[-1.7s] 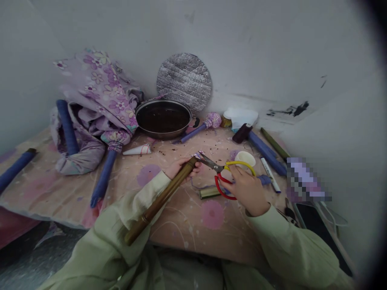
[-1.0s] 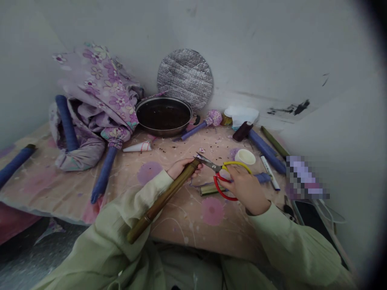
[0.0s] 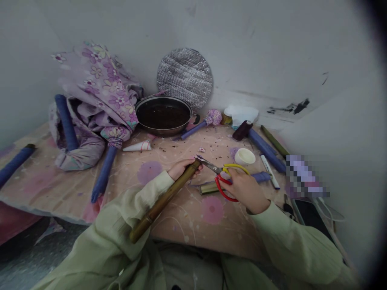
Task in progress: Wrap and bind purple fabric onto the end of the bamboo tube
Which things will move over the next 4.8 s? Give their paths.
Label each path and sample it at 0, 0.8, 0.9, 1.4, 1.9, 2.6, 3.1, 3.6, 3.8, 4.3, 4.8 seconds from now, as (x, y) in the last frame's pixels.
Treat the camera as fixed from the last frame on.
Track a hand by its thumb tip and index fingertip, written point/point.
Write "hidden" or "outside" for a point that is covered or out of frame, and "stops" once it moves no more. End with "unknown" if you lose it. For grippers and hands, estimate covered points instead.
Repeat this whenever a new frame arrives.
bamboo tube with purple floral fabric cap: (166, 200) (166, 202) (167, 203) (166, 202) (166, 202) (166, 202) (167, 202) (169, 201) (170, 200) (174, 198) (176, 201)
scissors with red and yellow handles: (222, 172) (226, 173) (226, 174) (223, 177) (225, 178) (222, 174) (222, 173) (230, 158) (230, 159) (223, 182) (222, 179)
left hand: (197, 161)/(200, 166) (200, 165)/(204, 172) (201, 166)/(204, 173) (199, 163)/(202, 169) (200, 164)/(202, 170) (199, 164)/(201, 170) (200, 164)/(202, 170) (197, 161)/(198, 167) (196, 161)/(198, 165) (196, 161)/(200, 161) (200, 168)/(203, 163)
right hand: (218, 178)/(227, 175) (227, 180)/(230, 176) (226, 180)/(228, 177) (223, 185)/(228, 178) (226, 185)/(230, 182) (221, 180)/(228, 174) (221, 179)/(229, 174) (226, 155)/(228, 170) (230, 151)/(228, 172) (224, 173)/(229, 201) (220, 170)/(227, 197)

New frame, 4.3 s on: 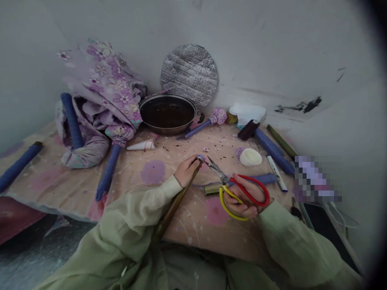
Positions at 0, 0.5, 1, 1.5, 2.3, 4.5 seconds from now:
left hand: (201, 161)/(205, 162) (205, 169)/(208, 163) (207, 171)/(210, 166) (208, 171)/(210, 165) (208, 172)/(209, 160) (201, 165)/(204, 157)
right hand: (230, 174)/(236, 203) (226, 171)/(233, 200) (227, 172)/(239, 199) (229, 171)/(242, 196) (230, 170)/(246, 197) unknown

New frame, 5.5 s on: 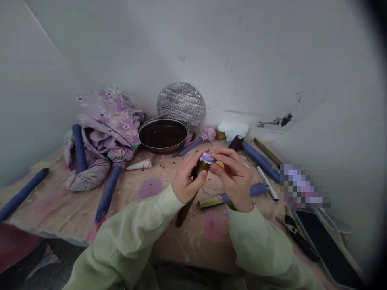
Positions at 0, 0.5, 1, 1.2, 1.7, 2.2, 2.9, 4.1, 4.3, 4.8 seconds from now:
bamboo tube with purple floral fabric cap: (192, 195) (202, 190) (204, 187) (202, 187) (201, 183) (202, 182) (200, 181) stops
left hand: (207, 171)/(209, 150) (217, 172)/(218, 151) (224, 179)/(221, 154) (221, 175)/(219, 153) (211, 167)/(216, 152) (208, 165)/(216, 150) (208, 162)/(213, 151) (216, 165)/(211, 151) (215, 166)/(207, 154) (202, 158)/(204, 157)
right hand: (212, 165)/(209, 157) (220, 164)/(224, 155) (224, 165)/(226, 161) (224, 163)/(224, 164) (224, 164)/(223, 159) (226, 165)/(225, 163) (219, 165)/(219, 166) (226, 172)/(223, 176) (227, 171)/(222, 175) (226, 172)/(223, 179)

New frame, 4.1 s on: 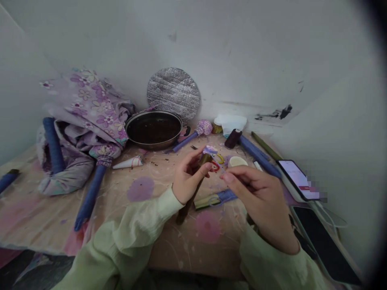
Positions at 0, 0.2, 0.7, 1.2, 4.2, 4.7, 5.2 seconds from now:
bamboo tube with purple floral fabric cap: (194, 188) (194, 188) (192, 187) (192, 189) (191, 205) (193, 204) (197, 202)
left hand: (212, 166)/(206, 148) (212, 166)/(201, 152) (196, 157)/(198, 156) (192, 155)/(193, 161) (195, 179)/(197, 176) unknown
right hand: (225, 175)/(221, 180) (225, 174)/(220, 179) (224, 175)/(220, 183) (224, 182)/(220, 191) (212, 192)/(193, 192) (208, 187)/(192, 172) (207, 189)/(194, 178)

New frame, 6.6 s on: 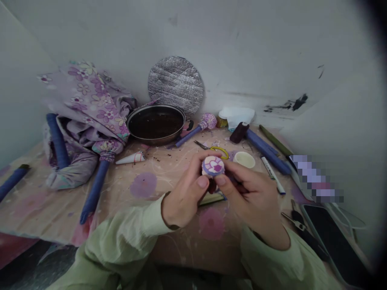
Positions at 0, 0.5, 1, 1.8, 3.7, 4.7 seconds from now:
bamboo tube with purple floral fabric cap: (211, 178) (204, 179) (205, 178) (203, 181) (204, 187) (231, 203)
left hand: (206, 176)/(220, 157) (204, 167)/(214, 171) (219, 180)/(217, 176) (228, 177)/(222, 175) (233, 210)/(220, 223) (224, 168)/(225, 169)
right hand: (214, 177)/(207, 165) (229, 180)/(230, 186) (235, 171)/(235, 175) (230, 172)/(228, 173) (212, 174)/(200, 153) (247, 169)/(231, 154)

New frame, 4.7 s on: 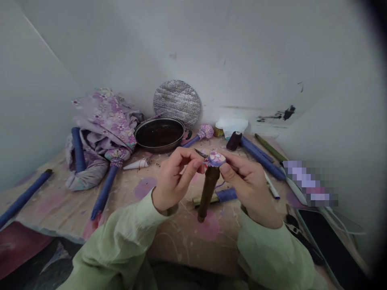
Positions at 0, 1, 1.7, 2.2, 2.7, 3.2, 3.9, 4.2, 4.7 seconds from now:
bamboo tube with purple floral fabric cap: (209, 190) (208, 197) (209, 200) (205, 214) (208, 206) (200, 199) (193, 194) stops
left hand: (199, 162)/(201, 163) (202, 171)/(208, 162) (196, 173)/(197, 178) (219, 161)/(212, 161) (203, 154)/(211, 162) (220, 186)/(221, 155) (204, 177)/(215, 153) (200, 175)/(218, 160) (208, 173)/(213, 165)
right hand: (219, 164)/(211, 155) (220, 159)/(213, 164) (217, 163)/(210, 168) (208, 173)/(203, 182) (211, 168)/(199, 167) (217, 162)/(206, 160) (222, 160)/(222, 167) stops

